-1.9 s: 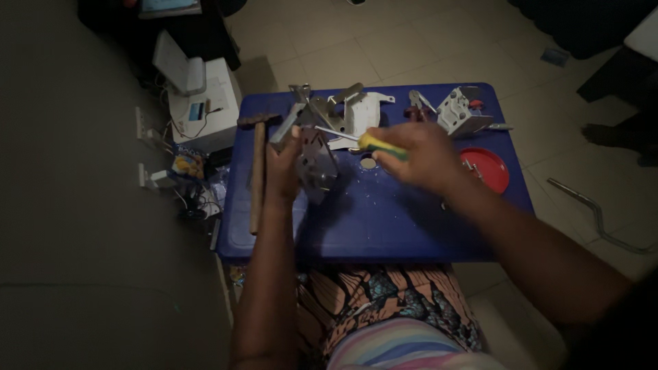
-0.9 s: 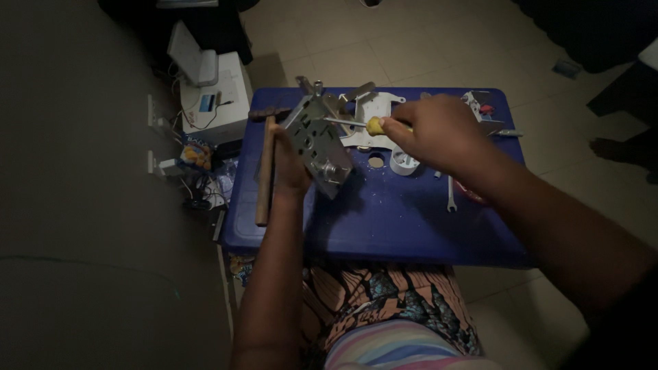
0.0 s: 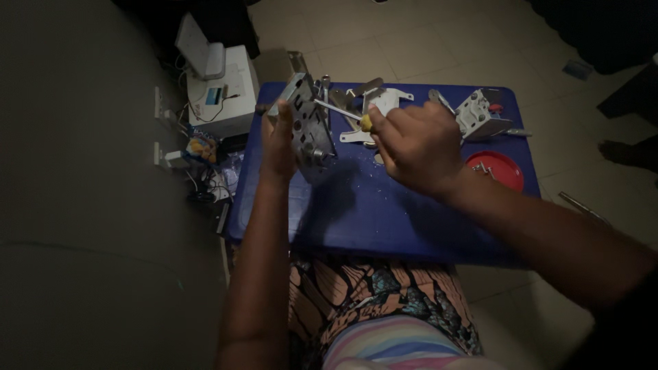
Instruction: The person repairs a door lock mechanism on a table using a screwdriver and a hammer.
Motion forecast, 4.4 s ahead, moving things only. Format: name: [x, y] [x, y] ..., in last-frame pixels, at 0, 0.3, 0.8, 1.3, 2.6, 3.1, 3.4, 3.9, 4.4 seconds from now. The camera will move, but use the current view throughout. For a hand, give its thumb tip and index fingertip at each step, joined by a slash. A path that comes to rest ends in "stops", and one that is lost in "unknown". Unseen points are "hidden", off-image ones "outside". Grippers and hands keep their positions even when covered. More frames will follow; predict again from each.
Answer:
silver metal door lock mechanism: [309, 128] [317, 132] [315, 130] [310, 123] [325, 147] [324, 146] [325, 148] [326, 145] [320, 144]
yellow and green screwdriver: [366, 122] [366, 115] [377, 124] [365, 118] [375, 130] [374, 133] [374, 133] [380, 130] [367, 126]
left hand: [283, 107]/[306, 98] [287, 111]/[302, 109] [302, 122]/[303, 92] [299, 103]/[294, 78] [284, 111]/[321, 107] [278, 114]/[319, 114] [282, 116]/[321, 113] [309, 122]/[312, 120] [300, 114]/[303, 110]
right hand: [373, 129]/[369, 111] [381, 120]/[377, 108] [377, 125]/[384, 136] [365, 123]/[368, 114] [387, 150]/[383, 125] [389, 154]/[384, 125] [387, 153]/[383, 124] [388, 147]/[386, 128] [377, 138]/[372, 119]

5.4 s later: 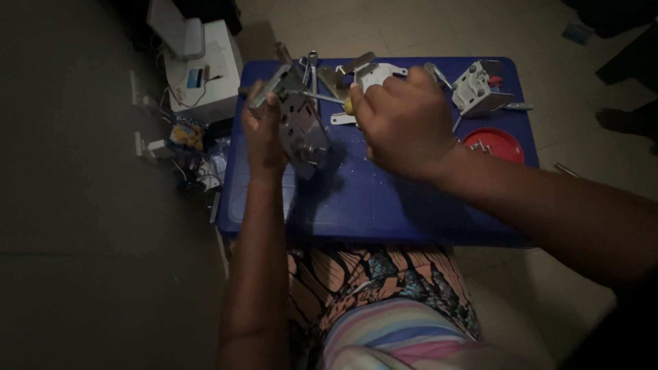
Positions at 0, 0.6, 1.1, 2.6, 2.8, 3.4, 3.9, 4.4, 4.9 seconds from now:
silver metal door lock mechanism: [300, 123] [300, 121] [308, 135] [313, 137] [317, 131] [308, 123] [311, 119] [316, 123] [306, 118]
yellow and green screwdriver: [349, 105] [355, 94] [369, 107] [377, 115] [385, 119] [371, 115] [377, 124] [379, 131] [369, 114]
left hand: [274, 98]/[279, 96] [256, 90]/[285, 88] [242, 104]/[300, 93] [272, 111]/[305, 113] [295, 109]/[288, 94] [311, 102]/[292, 84] [309, 106]/[299, 104] [324, 107]/[306, 108] [294, 97]/[273, 77]
right hand: [370, 114]/[356, 88] [380, 103]/[366, 85] [380, 128]/[378, 94] [392, 132]/[385, 100] [388, 132]/[387, 121] [379, 135]/[376, 103] [384, 121]/[382, 142] [385, 125]/[377, 142] [363, 122]/[372, 116]

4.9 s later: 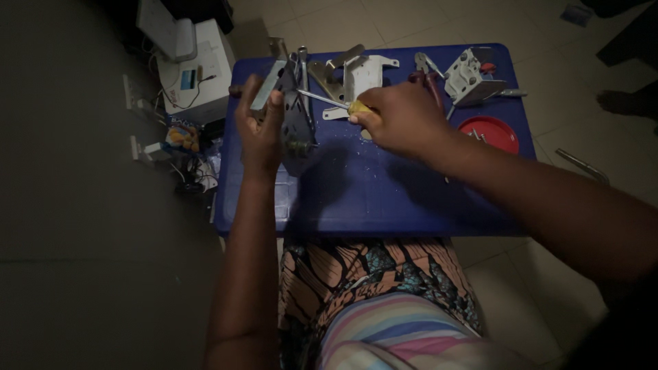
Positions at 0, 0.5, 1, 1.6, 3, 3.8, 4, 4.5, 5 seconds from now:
silver metal door lock mechanism: [294, 116] [288, 114] [292, 118] [317, 137] [314, 149] [308, 140] [325, 126] [341, 117] [339, 118]
yellow and green screwdriver: [357, 109] [349, 99] [373, 87] [372, 111] [358, 154] [362, 157] [375, 151] [386, 168] [384, 167]
left hand: [280, 95]/[260, 75] [265, 91]/[246, 72] [222, 85]/[284, 79] [243, 103]/[306, 90] [292, 110]/[298, 104] [233, 123]/[272, 111] [263, 109]/[289, 101] [285, 115]/[292, 99] [284, 117]/[293, 103]
right hand: [351, 118]/[360, 112] [354, 115]/[353, 83] [368, 105]/[366, 77] [363, 128]/[363, 105] [352, 166]/[340, 153] [339, 194]/[349, 141] [359, 166]/[360, 143] [391, 142]/[367, 145] [390, 143]/[367, 145]

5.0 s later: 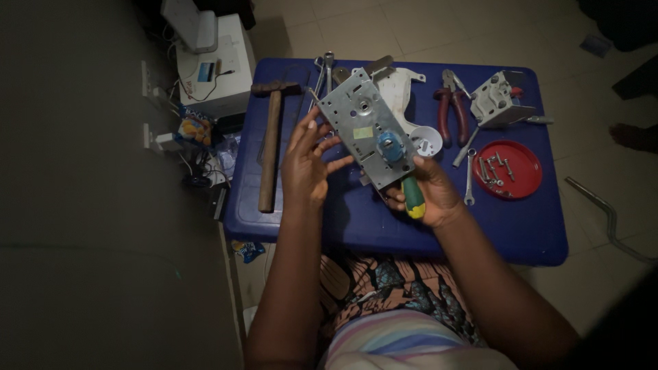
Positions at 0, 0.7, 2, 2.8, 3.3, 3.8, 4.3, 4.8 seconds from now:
silver metal door lock mechanism: [368, 128] [352, 142] [322, 156] [321, 151] [319, 157] [327, 153] [326, 157] [323, 156]
yellow and green screwdriver: [408, 181] [395, 170] [384, 161] [374, 161] stops
wooden-handled hammer: [271, 143] [271, 143] [271, 143] [271, 143] [260, 136] [256, 131] [309, 98] [384, 148]
left hand: [313, 122]/[322, 108] [334, 145]/[316, 119] [291, 145]/[326, 131] [292, 150]/[330, 141] [292, 144]/[315, 135] [297, 146]/[329, 140] [306, 142]/[329, 131] [295, 143]/[327, 132]
right hand: [418, 158]/[392, 158] [376, 189]/[381, 161] [387, 185]/[381, 148] [251, 191]/[227, 163] [252, 177]/[250, 156] [258, 156]/[256, 93] [341, 161]/[337, 111] [398, 182]/[395, 195]

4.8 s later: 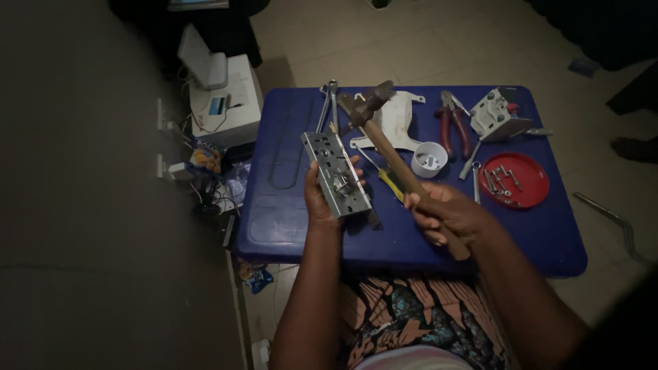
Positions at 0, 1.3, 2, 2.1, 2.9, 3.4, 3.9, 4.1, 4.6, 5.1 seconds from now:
wooden-handled hammer: [396, 162] [381, 201] [381, 197] [381, 195] [394, 198] [386, 196] [390, 190] [389, 198] [394, 190] [379, 183]
left hand: [312, 162]/[341, 151] [303, 162]/[325, 150] [312, 167]/[328, 155] [312, 165]/[332, 154] stops
right hand: [412, 193]/[409, 206] [387, 233]/[383, 231] [394, 231]/[395, 237] [395, 229]/[394, 234] [409, 232]/[408, 234] [403, 230]/[409, 237] [401, 220]/[406, 230] [408, 230]/[416, 239] [411, 223]/[416, 234] [398, 214]/[403, 226]

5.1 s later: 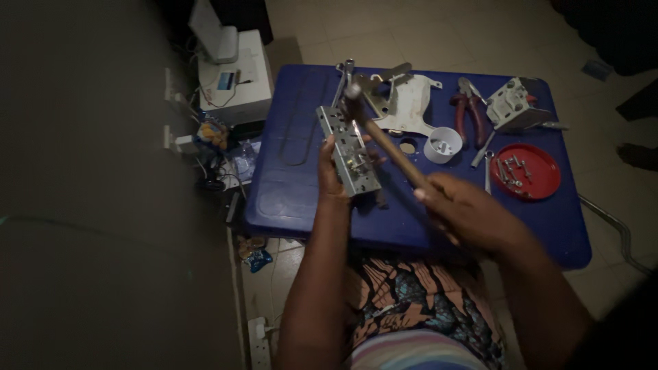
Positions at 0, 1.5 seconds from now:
wooden-handled hammer: [398, 159] [303, 115]
right hand: [417, 191]/[419, 204] [298, 150]/[299, 121]

